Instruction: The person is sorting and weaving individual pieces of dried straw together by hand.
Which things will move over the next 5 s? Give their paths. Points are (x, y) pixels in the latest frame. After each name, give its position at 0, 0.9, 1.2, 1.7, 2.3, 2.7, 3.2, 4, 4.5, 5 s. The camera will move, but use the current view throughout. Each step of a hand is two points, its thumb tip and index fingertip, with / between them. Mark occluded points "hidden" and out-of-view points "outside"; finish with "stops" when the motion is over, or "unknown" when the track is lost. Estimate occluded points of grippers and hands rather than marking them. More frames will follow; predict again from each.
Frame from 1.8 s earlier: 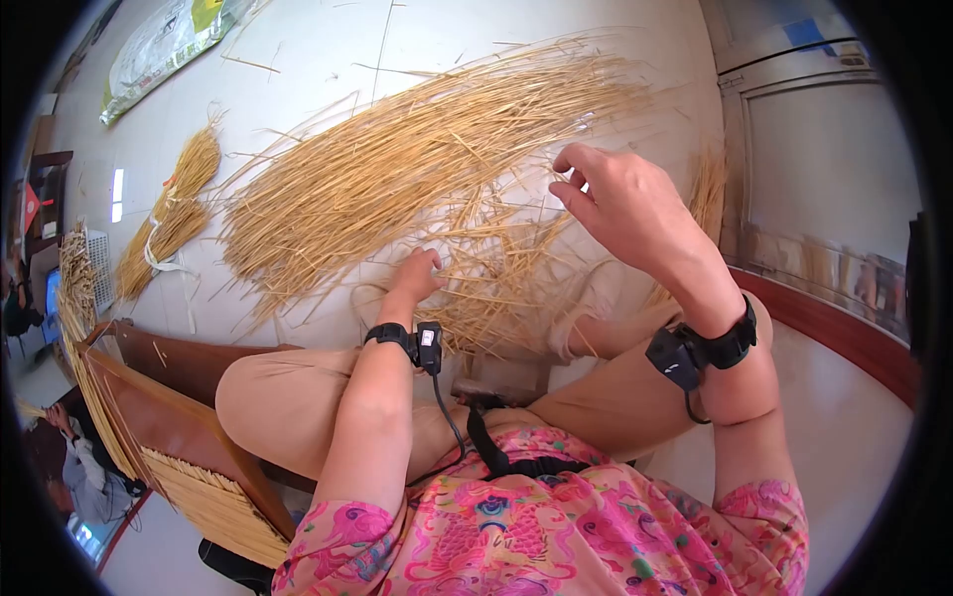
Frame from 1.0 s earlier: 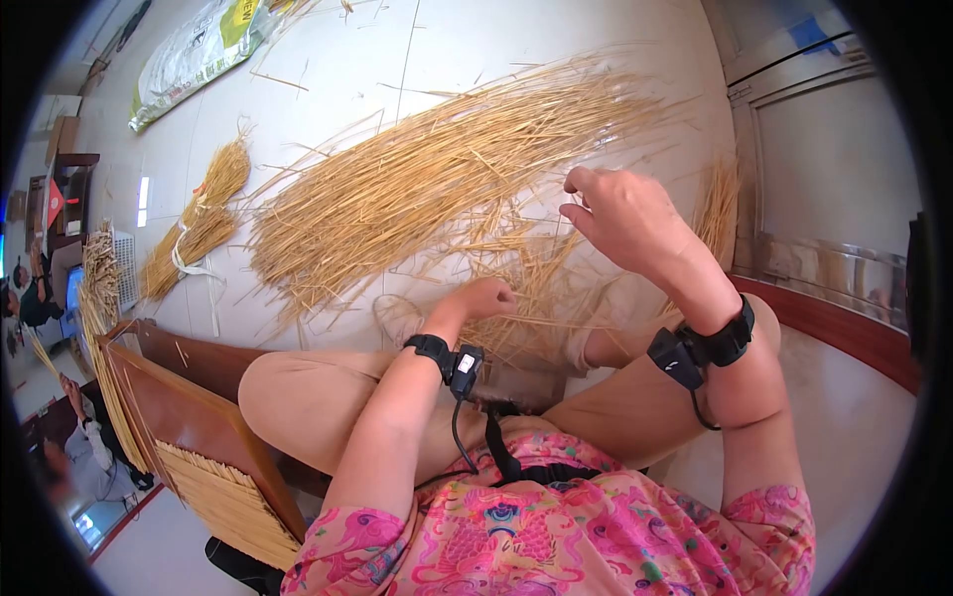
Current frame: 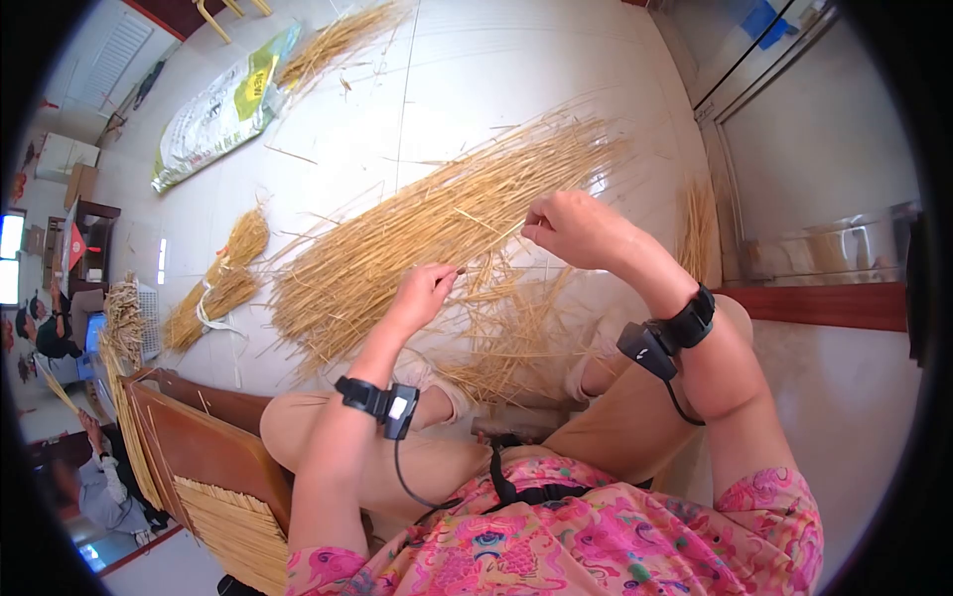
long dried straw stalk: (524, 225) (597, 141) (631, 106) (657, 133) (662, 143) (579, 101) (581, 138) (575, 112) (553, 109) (553, 87)
left hand: (453, 277)/(457, 271) (439, 233)/(440, 235) (355, 220)/(348, 227) (466, 237)/(460, 198) (507, 247)/(515, 221) (415, 206)/(416, 197) (452, 217)/(451, 198) (340, 242)/(332, 229) (369, 215)/(367, 208) (465, 227)/(490, 236)
right hand: (529, 227)/(539, 228) (478, 216)/(471, 224) (555, 138)/(541, 154) (524, 168)/(510, 174) (458, 272)/(453, 274) (533, 151)/(531, 138) (514, 168)/(504, 178) (627, 97)/(613, 107) (692, 76)/(677, 81) (513, 159)/(504, 172)

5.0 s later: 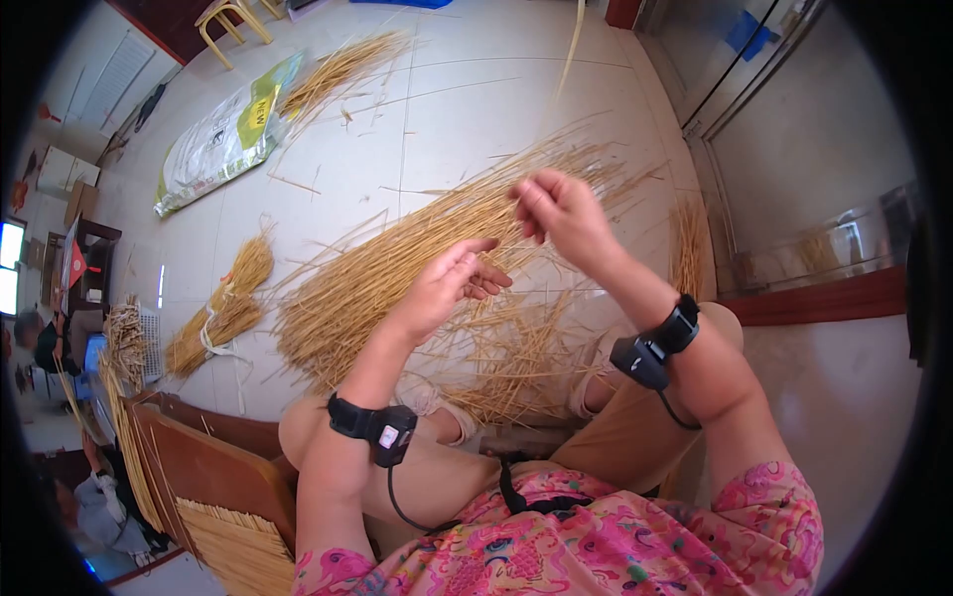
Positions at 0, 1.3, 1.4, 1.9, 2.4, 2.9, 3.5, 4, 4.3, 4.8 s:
long dried straw stalk: (552, 119) (770, 129) (753, 169) hidden hidden hidden hidden hidden hidden hidden
long dried straw stalk: hidden hidden hidden hidden hidden (438, 246) (405, 233) (296, 192) (258, 119) (488, 190)
left hand: (475, 251)/(497, 259) (443, 312)/(439, 300) (439, 326)/(435, 318) (434, 332)/(432, 322) (446, 318)/(445, 316) (358, 280)/(354, 277) (303, 282)/(303, 275) (255, 242)/(247, 240) (258, 222)/(260, 214) (383, 230)/(389, 230)
right hand: (518, 187)/(510, 199) (766, 216)/(768, 226) (759, 277)/(763, 280) (698, 491)/(706, 479) (776, 283)/(771, 288) (480, 286)/(479, 297) (480, 277)/(483, 285) (520, 259)/(526, 253) (534, 252)/(542, 243) (508, 214)/(498, 203)

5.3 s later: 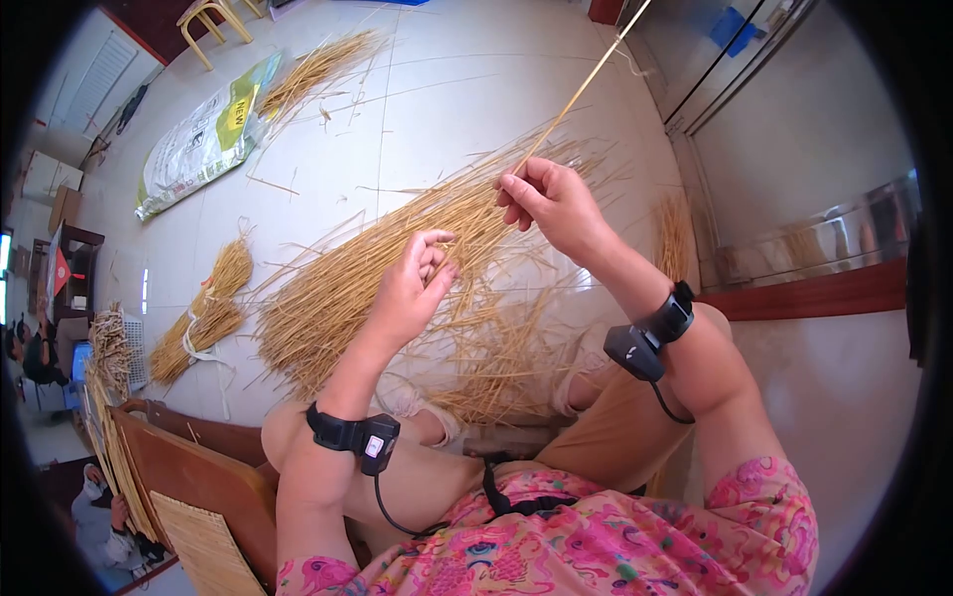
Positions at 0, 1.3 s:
long dried straw stalk: (554, 124) (606, 129)
left hand: (450, 265)/(450, 252) (459, 290)/(452, 258)
right hand: (505, 179)/(506, 197) (536, 167)/(537, 178)

